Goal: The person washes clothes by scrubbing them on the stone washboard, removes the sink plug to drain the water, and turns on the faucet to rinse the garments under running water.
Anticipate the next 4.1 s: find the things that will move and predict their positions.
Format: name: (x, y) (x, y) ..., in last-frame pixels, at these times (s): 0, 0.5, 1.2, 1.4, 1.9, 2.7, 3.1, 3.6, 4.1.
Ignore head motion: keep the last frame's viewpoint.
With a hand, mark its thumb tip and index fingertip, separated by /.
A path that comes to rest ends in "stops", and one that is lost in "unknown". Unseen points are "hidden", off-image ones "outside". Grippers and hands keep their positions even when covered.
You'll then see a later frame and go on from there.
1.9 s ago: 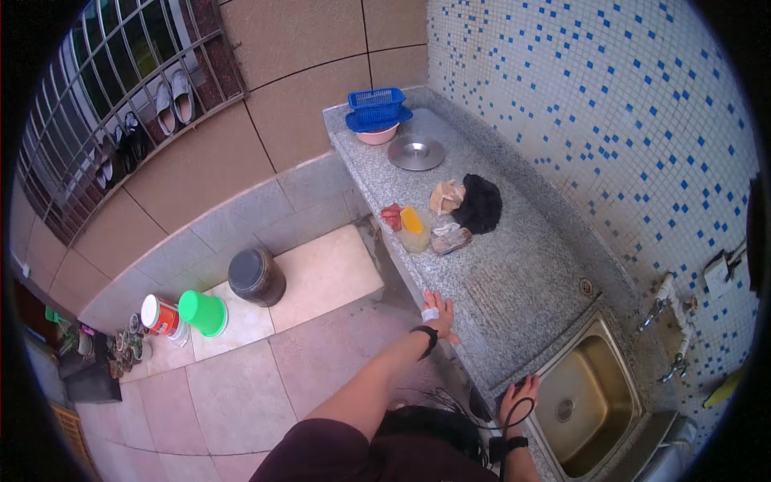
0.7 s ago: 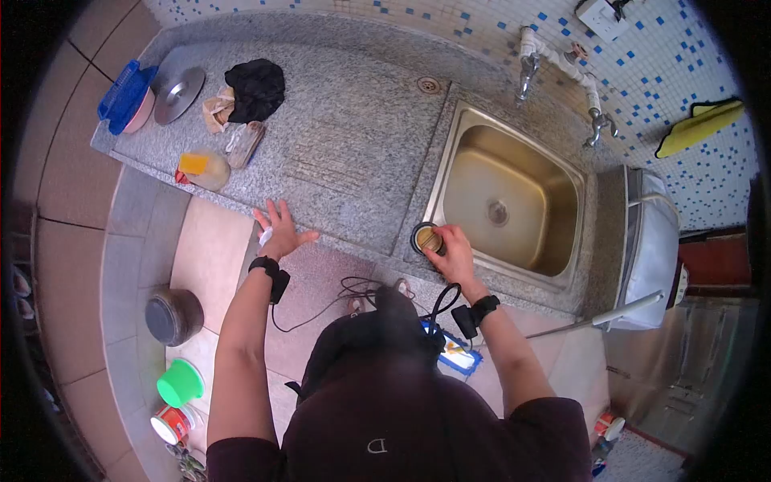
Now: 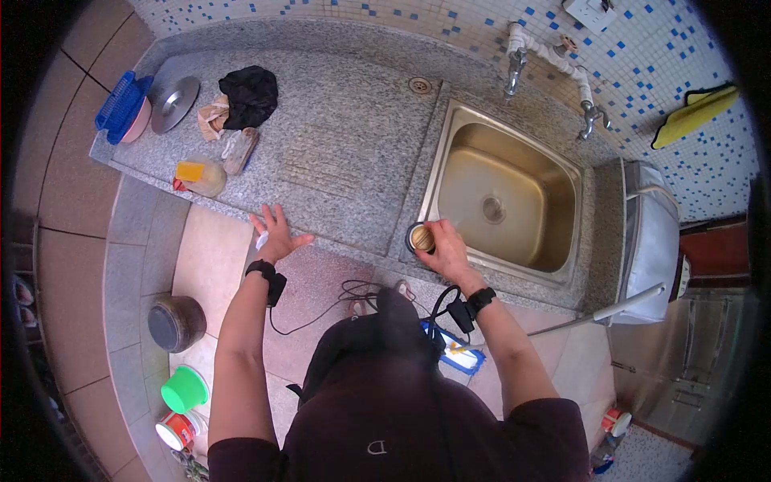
right hand: (421, 249)/(428, 223) (411, 242)/(412, 232) (499, 272)/(505, 261) (505, 275)/(512, 262) (514, 273)/(518, 264) stops

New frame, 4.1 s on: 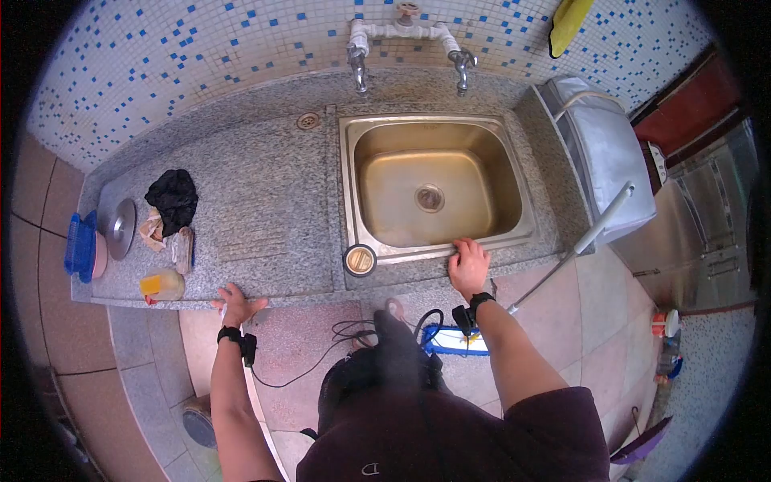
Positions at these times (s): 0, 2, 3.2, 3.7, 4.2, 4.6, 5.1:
left hand: (269, 302)/(227, 281) (268, 301)/(226, 277) (262, 292)/(249, 286) (265, 288)/(254, 284) (272, 297)/(246, 299) stops
right hand: (458, 252)/(459, 240) (462, 252)/(462, 239) (383, 277)/(378, 262) (380, 265)/(373, 252) (452, 255)/(452, 239) (457, 252)/(457, 239) (458, 252)/(460, 239)

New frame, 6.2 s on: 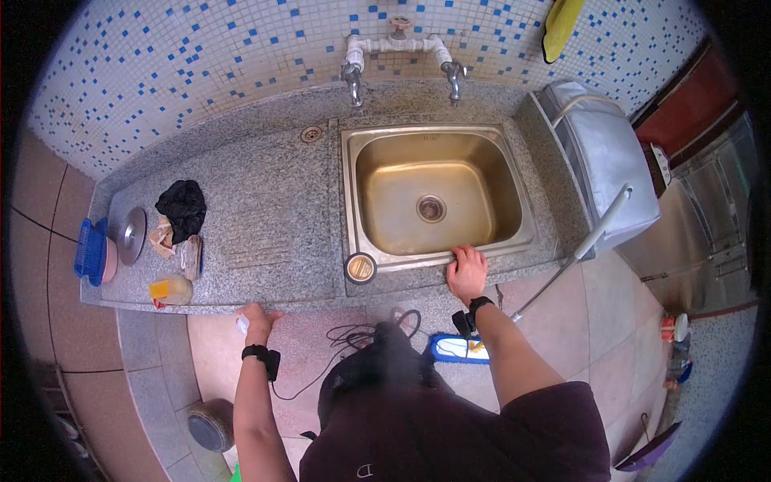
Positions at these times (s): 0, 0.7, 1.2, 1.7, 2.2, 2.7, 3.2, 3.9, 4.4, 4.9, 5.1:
left hand: (282, 314)/(255, 306) (283, 314)/(256, 305) (282, 315)/(257, 310) (281, 314)/(256, 307) (280, 314)/(256, 305) (405, 167)/(395, 151) (476, 78)/(469, 76) (477, 72)/(471, 62) (447, 78)/(440, 71) (434, 83)/(429, 75) (429, 87)/(424, 80)

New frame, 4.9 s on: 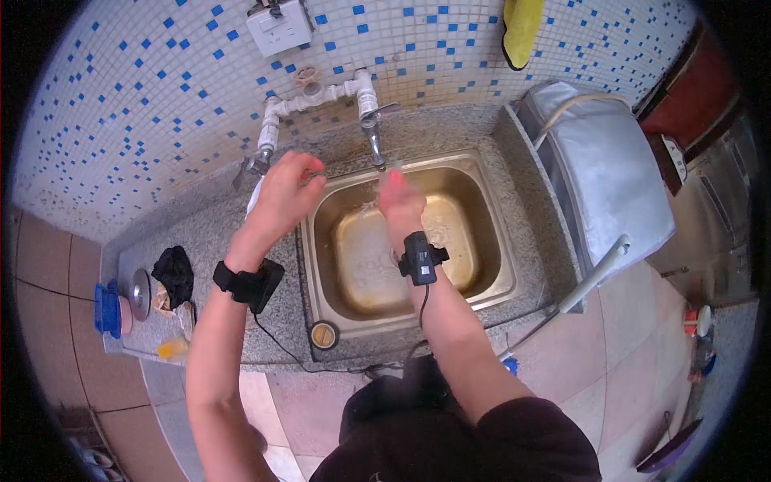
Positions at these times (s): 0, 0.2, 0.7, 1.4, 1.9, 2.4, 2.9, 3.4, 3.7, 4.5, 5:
round brass sink plug with black rim: (323, 335) (323, 335) (323, 335) (323, 335) (335, 341) (334, 341) (288, 332) (311, 315) (322, 312) (399, 265) (408, 250)
chrome faucet lever handle: (383, 110) (383, 110) (383, 110) (383, 110) (383, 110) (383, 110) (383, 110) (382, 117) (369, 135) stops
left hand: (321, 178)/(317, 164) (316, 184)/(313, 171) (311, 315)/(308, 295) (326, 353)/(318, 325) (325, 346)/(317, 326) (339, 352)/(326, 324) (299, 340)/(274, 318) (319, 327)/(298, 302) (330, 323)/(311, 297) (403, 278)/(393, 255) (414, 259)/(406, 240)
right hand: (413, 179)/(401, 168) (398, 182)/(387, 172) (396, 177)/(381, 180) (390, 170)/(375, 180) (435, 247)/(436, 253) (396, 188)/(381, 191) (390, 227)/(384, 229) (392, 129)/(386, 123) (376, 155)/(369, 137) (466, 270)/(466, 260) (473, 277)/(472, 267)

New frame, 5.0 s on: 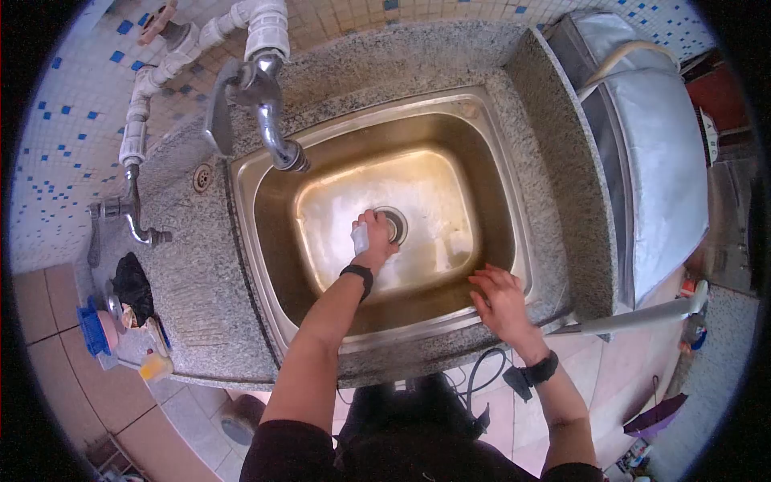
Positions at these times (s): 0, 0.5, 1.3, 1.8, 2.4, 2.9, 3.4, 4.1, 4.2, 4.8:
large black garment: (133, 287) (133, 287) (133, 287) (133, 287) (133, 287) (133, 287) (133, 287) (133, 287) (136, 286) (139, 268)
beige stockings: (127, 316) (127, 316) (127, 316) (127, 316) (127, 316) (127, 316) (127, 316) (127, 316) (130, 320) (139, 299)
left hand: (395, 243)/(382, 217) (395, 240)/(384, 214) (390, 215)/(378, 216) (385, 211)/(375, 215) (380, 219)/(373, 220) (368, 246)/(372, 225) (318, 277)/(317, 260) (129, 320)/(108, 306) (131, 311)/(113, 299) (106, 296)/(101, 292)
right hand: (476, 292)/(476, 277) (468, 289)/(467, 274) (414, 250)/(404, 229) (408, 248)/(399, 224) (400, 256)/(395, 226) (398, 264)/(392, 229) (379, 254)/(371, 248) (305, 319)/(312, 300) (299, 329)/(304, 312) (294, 326)/(295, 307)

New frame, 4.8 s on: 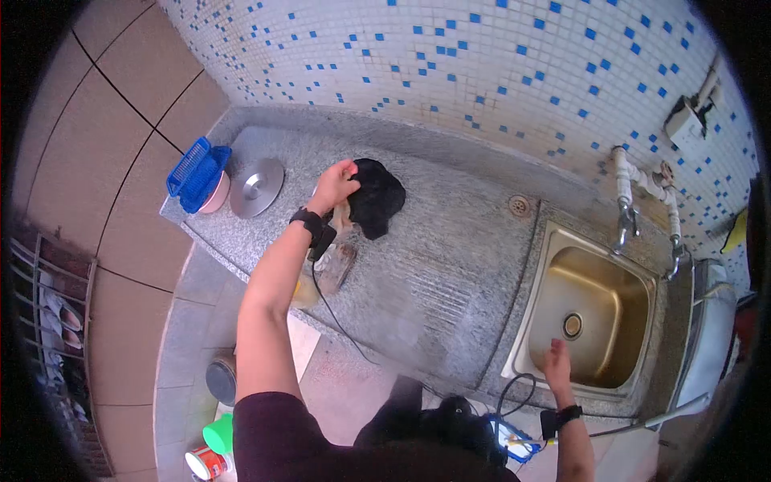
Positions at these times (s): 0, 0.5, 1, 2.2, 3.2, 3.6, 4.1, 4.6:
large black garment: (375, 196) (565, 275) (591, 333) (591, 333) (591, 333) (605, 335) (631, 341) (682, 302)
beige stockings: (341, 217) (528, 307) (557, 323) stops
small black sock: hidden (356, 254) (356, 254) (355, 204) (496, 322) (532, 353) stops
left hand: (356, 184)/(353, 173) (602, 282)/(610, 263) (561, 326)/(562, 316) (352, 207)/(357, 192) (599, 318)/(609, 303) (614, 318)/(617, 318) (647, 340)/(649, 336) (715, 263)/(714, 251)
right hand: (546, 351)/(555, 339) (594, 346)/(619, 311) (694, 287)/(706, 274) (694, 257)/(693, 243) (655, 358)/(651, 354) (638, 367)/(637, 361) (642, 351)/(641, 344) (714, 270)/(718, 260)

